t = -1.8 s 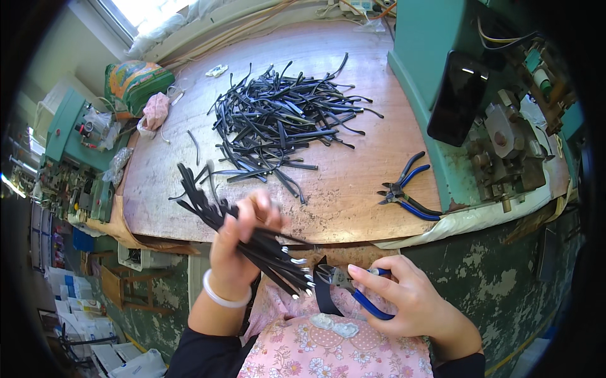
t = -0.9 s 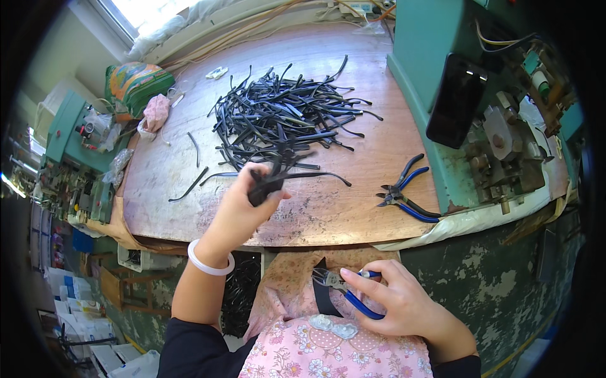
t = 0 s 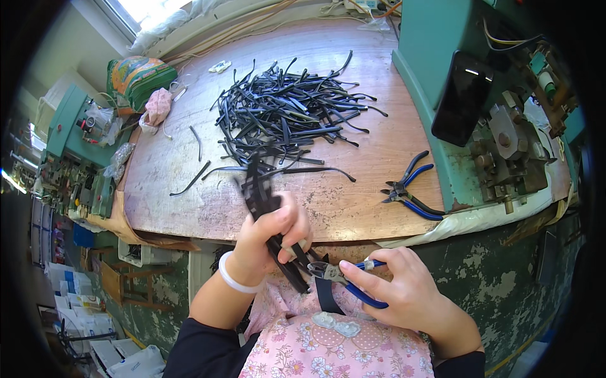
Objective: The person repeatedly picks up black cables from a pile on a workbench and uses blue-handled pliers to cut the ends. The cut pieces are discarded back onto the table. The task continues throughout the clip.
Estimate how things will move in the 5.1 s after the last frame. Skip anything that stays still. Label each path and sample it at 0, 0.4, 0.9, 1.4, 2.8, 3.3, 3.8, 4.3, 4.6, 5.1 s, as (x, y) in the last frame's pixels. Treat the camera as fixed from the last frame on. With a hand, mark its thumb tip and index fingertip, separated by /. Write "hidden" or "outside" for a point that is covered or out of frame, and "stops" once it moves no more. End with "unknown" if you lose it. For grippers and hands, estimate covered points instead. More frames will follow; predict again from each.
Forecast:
blue-handled cutting pliers: (343, 277) (344, 282) (357, 299) (347, 293) (340, 277) (348, 275) (343, 285) (336, 291) (341, 277) (339, 280)
bunch of black eyeglass arms: (271, 223) (241, 293) (235, 254) (235, 266) (280, 214) (260, 240) (247, 258) (263, 180) (273, 203) (270, 224)
left hand: (282, 206)/(276, 229) (249, 292)/(258, 286) (234, 253)/(243, 260) (234, 264)/(248, 271) (296, 202)/(289, 220) (267, 230)/(271, 238) (243, 247)/(260, 253) (264, 188)/(266, 167) (298, 211)/(292, 208) (287, 218)/(276, 231)
right hand: (358, 299)/(341, 269) (359, 313)/(339, 272) (369, 314)/(353, 292) (368, 311)/(345, 288) (355, 300)/(339, 269) (362, 303)/(345, 269) (361, 314)/(339, 278) (355, 317)/(333, 281) (355, 304)/(340, 269) (357, 301)/(338, 273)

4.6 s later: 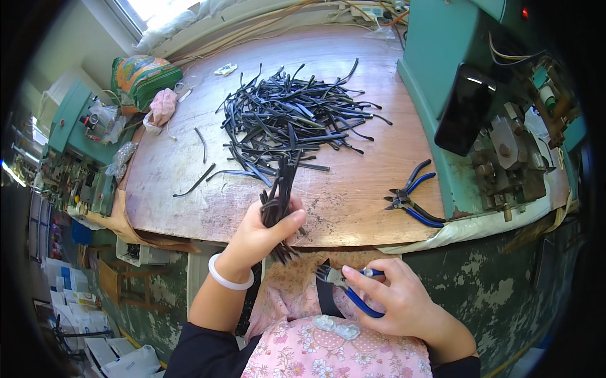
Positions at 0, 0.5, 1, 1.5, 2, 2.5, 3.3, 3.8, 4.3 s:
blue-handled cutting pliers: (344, 282) (342, 284) (348, 283) (374, 289) (341, 279) (344, 285) (333, 284) (347, 271) (332, 283)
bunch of black eyeglass arms: (278, 208) (276, 228) (247, 290) (258, 244) hidden hidden hidden hidden hidden
single black eyeglass arm: (197, 183) (197, 183) (197, 183) (197, 183) (197, 183) (198, 174) (264, 213) (272, 223) (266, 216)
left hand: (302, 217)/(296, 213) (293, 223)/(281, 235) (266, 284)/(266, 284) (264, 224)/(265, 241) (222, 295)/(211, 278) (201, 174)/(197, 179) (272, 207)/(289, 243) (290, 228)/(311, 235) (277, 208)/(280, 250)
right hand: (356, 308)/(343, 273) (359, 305)/(342, 277) (364, 309)/(345, 273) (364, 318)/(360, 276) (354, 305)/(341, 270) (355, 311)/(343, 277) (349, 305)/(332, 277) (356, 300)/(347, 262) (351, 304)/(330, 276)

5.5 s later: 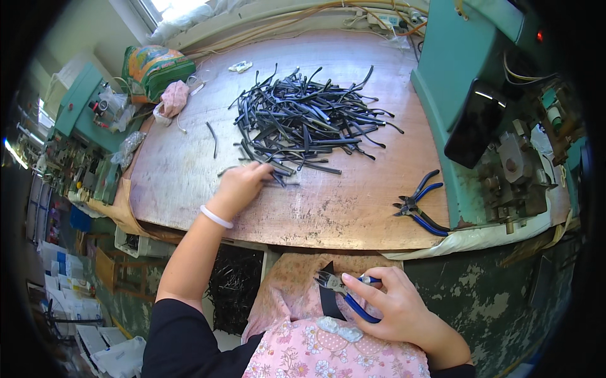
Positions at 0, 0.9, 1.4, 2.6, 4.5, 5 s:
blue-handled cutting pliers: (343, 288) (353, 268) (347, 284) (360, 277) (356, 284) (345, 276)
bunch of black eyeglass arms: hidden (294, 211) (297, 215) (324, 217) (314, 214) (302, 213)
left hand: (262, 181)/(270, 169) (293, 195)/(300, 230) (293, 201)/(295, 240) (329, 217)/(329, 204) (309, 220)/(309, 208) (296, 193)/(311, 231)
right hand: (352, 314)/(343, 281) (362, 294)/(354, 259) (361, 306)/(347, 276) (366, 305)/(362, 266) (362, 309)/(357, 270) (358, 299)/(345, 267)

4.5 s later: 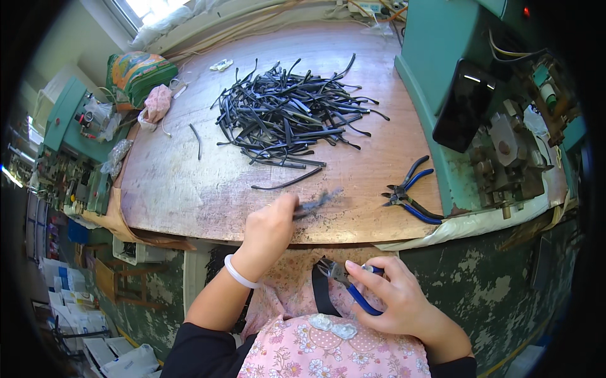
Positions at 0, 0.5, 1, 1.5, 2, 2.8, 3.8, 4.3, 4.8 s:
blue-handled cutting pliers: (347, 280) (335, 273) (337, 276) (340, 275) (342, 275) (337, 277) (335, 286) (338, 283) (348, 270)
bunch of black eyeglass arms: (301, 209) (284, 211) (240, 275) (270, 190) (294, 208) (280, 215) (285, 169) (294, 197) (295, 203)
left hand: (297, 216)/(295, 203) (276, 190)/(294, 228) (234, 283)/(275, 262) (275, 185)/(289, 201) (300, 207)/(302, 182) (269, 205)/(294, 233) (277, 174)/(287, 161) (280, 191)/(290, 183) (294, 209)/(287, 198)
right hand: (355, 305)/(347, 266) (351, 295)/(333, 264) (351, 304)/(333, 265) (352, 301)/(340, 262) (351, 301)/(341, 262) (352, 299)/(336, 267) (347, 310)/(333, 275) (348, 308)/(336, 272) (350, 304)/(352, 252)

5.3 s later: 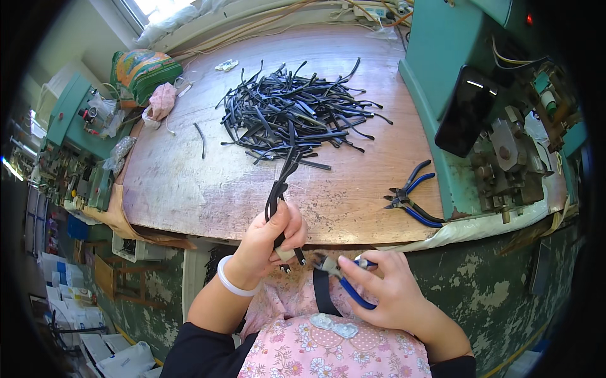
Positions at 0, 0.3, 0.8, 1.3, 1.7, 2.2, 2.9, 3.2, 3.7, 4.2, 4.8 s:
blue-handled cutting pliers: (340, 273) (333, 280) (338, 279) (344, 278) (343, 282) (371, 254) (326, 296) (323, 295) (341, 265) (332, 259) (363, 242)
bunch of black eyeglass arms: (276, 210) (283, 211) (241, 281) (312, 173) (313, 209) (273, 210) (207, 277) (221, 315) (330, 135) (320, 144) (287, 169)
left hand: (276, 197)/(287, 233) (282, 200)/(288, 239) (240, 293)/(277, 275) (309, 174)/(312, 160) (304, 209)/(309, 201) (285, 202)/(295, 223) (207, 272)/(241, 284) (223, 310)/(253, 297) (321, 145)/(322, 135) (317, 152)/(319, 140) (304, 175)/(301, 157)
right hand: (351, 300)/(341, 262) (351, 302)/(334, 272) (349, 308)/(337, 270) (355, 306)/(343, 269) (355, 311)/(345, 273) (361, 289)/(367, 233) (345, 319)/(316, 290) (337, 317)/(315, 289) (342, 294)/(340, 251) (340, 286)/(337, 244) (353, 275)/(362, 225)

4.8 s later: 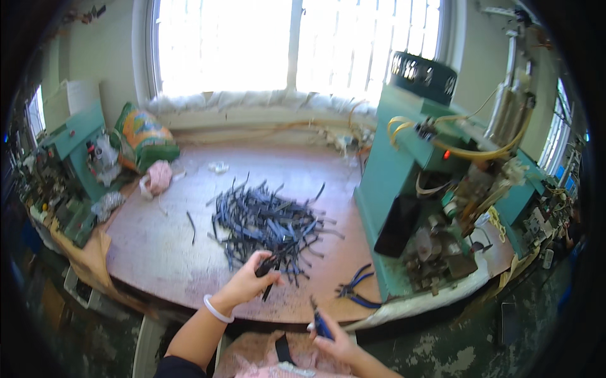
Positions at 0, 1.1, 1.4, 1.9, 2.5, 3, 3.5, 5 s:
blue-handled cutting pliers: (319, 321) (306, 341) (305, 340) (308, 342) (307, 339) (305, 337) stops
bunch of black eyeglass arms: (267, 266) (233, 321) (233, 329) (268, 251) (251, 287) (252, 294) (242, 315) (260, 298)
left hand: (279, 272)/(277, 259) (241, 315)/(250, 330) (242, 316)/(251, 330) (269, 253)/(276, 245) (262, 279)/(260, 295) (258, 294)/(263, 311) (254, 309)/(263, 318) (260, 276)/(267, 299)
right hand: (312, 343)/(318, 311) (320, 359)/(303, 334) (317, 358)/(302, 333) (318, 362)/(308, 333) (315, 359)/(304, 330) stops

